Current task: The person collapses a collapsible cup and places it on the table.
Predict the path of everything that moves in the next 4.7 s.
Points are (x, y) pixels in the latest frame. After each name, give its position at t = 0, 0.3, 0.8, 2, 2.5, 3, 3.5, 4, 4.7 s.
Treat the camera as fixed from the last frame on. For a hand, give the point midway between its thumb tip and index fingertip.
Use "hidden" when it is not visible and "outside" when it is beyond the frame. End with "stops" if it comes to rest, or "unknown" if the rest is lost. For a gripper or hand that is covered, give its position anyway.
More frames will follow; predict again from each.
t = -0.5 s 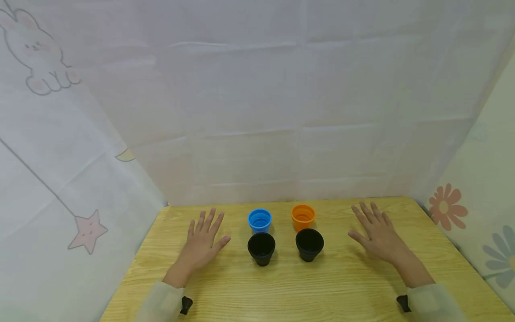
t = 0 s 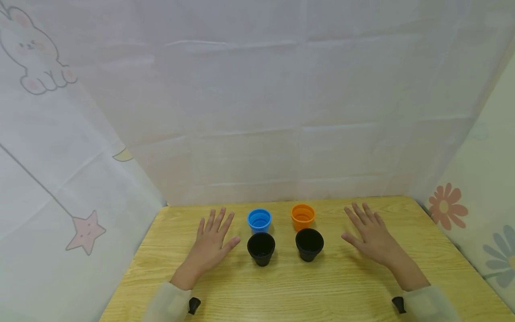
left hand: (229, 226) (236, 227) (245, 230) (267, 237) unknown

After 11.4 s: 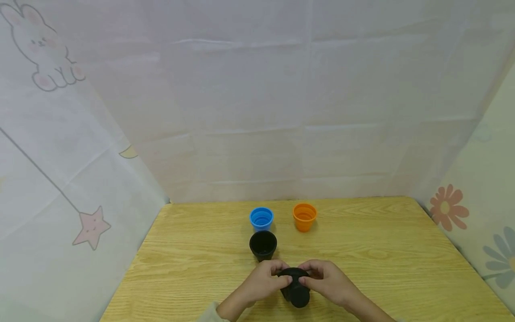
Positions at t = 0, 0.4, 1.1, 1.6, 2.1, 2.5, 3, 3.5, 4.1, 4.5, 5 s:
black collapsible cup: (295, 286) (296, 287) (294, 282) (294, 280) (296, 281) (297, 281) (295, 278) (295, 280) (295, 280) (295, 279) (294, 275)
left hand: (286, 278) (288, 279) (287, 275) (286, 270) (285, 273) (286, 275) (285, 270) (285, 268) (287, 272) (286, 270) (286, 266)
right hand: (291, 275) (291, 276) (293, 271) (294, 269) (294, 270) (294, 270) (294, 265) (293, 269) (292, 270) (292, 269) (293, 263)

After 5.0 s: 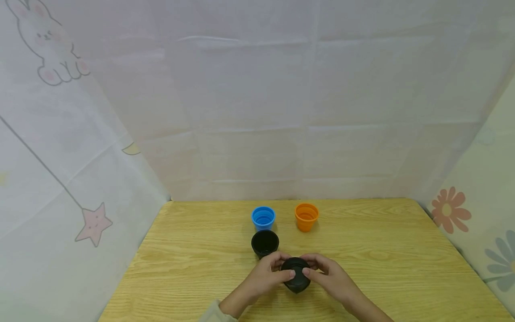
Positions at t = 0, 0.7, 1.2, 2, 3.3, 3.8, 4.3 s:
black collapsible cup: (296, 275) (295, 264) (298, 264) (299, 267) (299, 270) (295, 262) (299, 265)
left hand: (288, 265) (284, 255) (286, 256) (288, 260) (289, 268) stops

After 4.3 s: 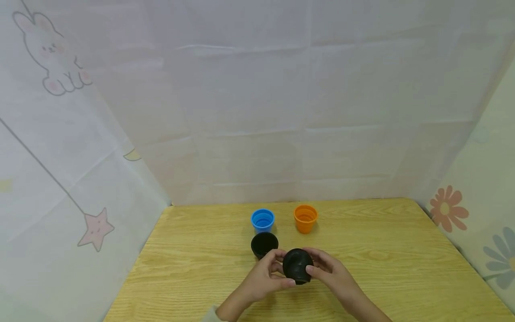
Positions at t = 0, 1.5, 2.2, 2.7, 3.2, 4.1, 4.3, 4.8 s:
black collapsible cup: (298, 266) (300, 273) (302, 277) (301, 279) (302, 277) (305, 266) (305, 265) (305, 262)
left hand: (286, 266) (288, 262) (291, 264) (290, 267) (292, 265) (294, 254) stops
right hand: (298, 257) (297, 259) (297, 262) (297, 264) (298, 263) (303, 252) (303, 251) (306, 249)

